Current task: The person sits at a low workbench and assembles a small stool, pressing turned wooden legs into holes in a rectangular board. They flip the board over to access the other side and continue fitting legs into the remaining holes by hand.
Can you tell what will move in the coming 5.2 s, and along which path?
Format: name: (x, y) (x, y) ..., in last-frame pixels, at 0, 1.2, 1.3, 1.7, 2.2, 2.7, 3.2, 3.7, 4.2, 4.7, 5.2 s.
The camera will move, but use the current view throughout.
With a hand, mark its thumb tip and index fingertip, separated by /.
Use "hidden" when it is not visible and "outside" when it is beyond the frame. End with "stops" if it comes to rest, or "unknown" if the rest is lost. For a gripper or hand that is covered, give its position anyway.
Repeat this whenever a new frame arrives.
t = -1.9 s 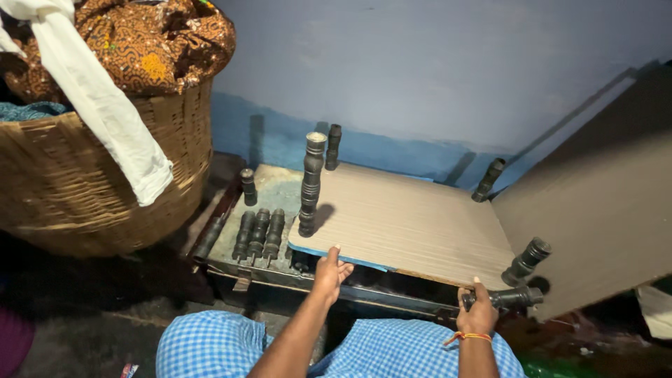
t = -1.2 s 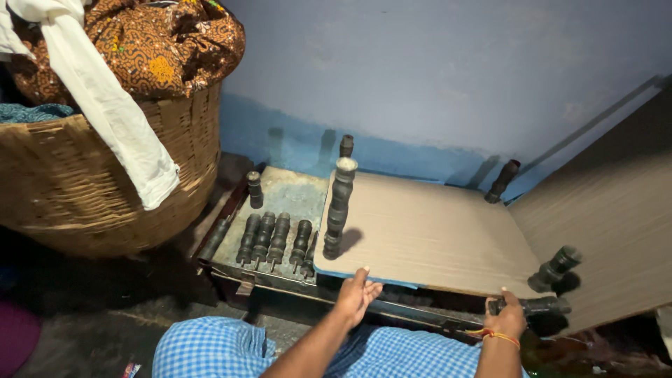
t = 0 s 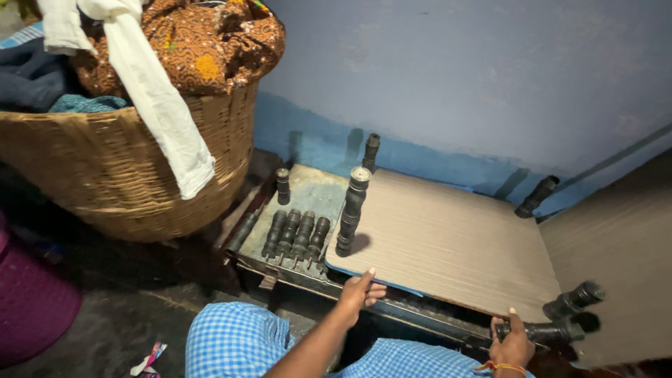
black turned leg with threaded end: (538, 333) (534, 324) (535, 323) (536, 329) (516, 349) (445, 291) (393, 287) (374, 288) (368, 293) (363, 294) (337, 301)
black turned leg with metal bolt: (243, 230) (244, 230) (242, 230) (254, 225) (253, 233) (339, 258) (355, 274) (384, 298) (394, 323) (398, 322) (449, 322)
left hand: (372, 272)/(377, 282) (239, 240)/(239, 241) (238, 240)/(238, 240) (246, 242)/(246, 248) (228, 259)/(232, 265) (305, 280)/(312, 283) (321, 294)/(326, 300) (351, 309)/(360, 303) (360, 315)/(368, 306) (365, 336)/(362, 307) (349, 327)/(341, 309)
right hand: (514, 310)/(517, 315) (516, 290)/(511, 293) (516, 291)/(511, 296) (515, 305)/(513, 311) (523, 321)/(513, 324) (449, 298)/(437, 290) (390, 299)/(391, 284) (368, 317)/(379, 293) (370, 328)/(378, 294) (387, 318)/(375, 300) (435, 311)/(435, 304)

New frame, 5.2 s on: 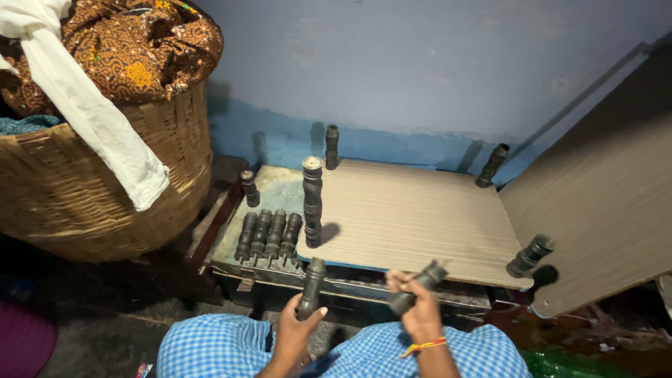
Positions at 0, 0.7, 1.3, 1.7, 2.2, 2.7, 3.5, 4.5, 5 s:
black turned leg with threaded end: (311, 289) (279, 242) (331, 228) (332, 229) (326, 229) (308, 242) (326, 277) (342, 287) (352, 297)
black turned leg with metal bolt: (417, 289) (473, 299) (473, 296) (471, 296) (469, 295) (466, 301) (401, 285) (359, 297) (341, 302)
left hand: (325, 311)/(316, 296) (303, 256)/(295, 249) (337, 248)/(330, 224) (336, 247)/(328, 229) (331, 247)/(323, 228) (319, 257)/(304, 237) (319, 274)/(333, 271) (337, 286)/(346, 279) (352, 300)/(355, 287)
right hand: (405, 282)/(405, 275) (470, 280)/(476, 285) (464, 276)/(467, 279) (461, 277)/(465, 280) (458, 278)/(461, 282) (457, 280)/(459, 285) (405, 280)/(400, 271) (355, 298)/(361, 277) (354, 306)/(347, 297)

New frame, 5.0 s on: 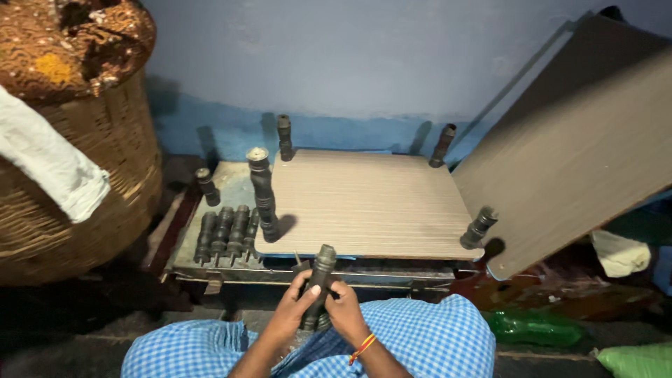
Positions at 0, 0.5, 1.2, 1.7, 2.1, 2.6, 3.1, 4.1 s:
black turned leg with threaded end: (319, 286) (318, 276) (413, 261) (460, 245) (492, 224) (525, 187) (520, 182) (511, 181)
black turned leg with metal bolt: (309, 292) (301, 282) (313, 212) (312, 219) stops
left hand: (318, 288)/(321, 275) (313, 282)/(312, 270) (326, 222)/(325, 204) (321, 220)/(319, 206) stops
right hand: (323, 293)/(315, 286) (319, 287)/(310, 281) (425, 266)/(413, 246) (449, 251)/(456, 227) (486, 221)/(489, 242) (511, 186)/(518, 188) (503, 185)/(517, 185) (486, 187)/(506, 184)

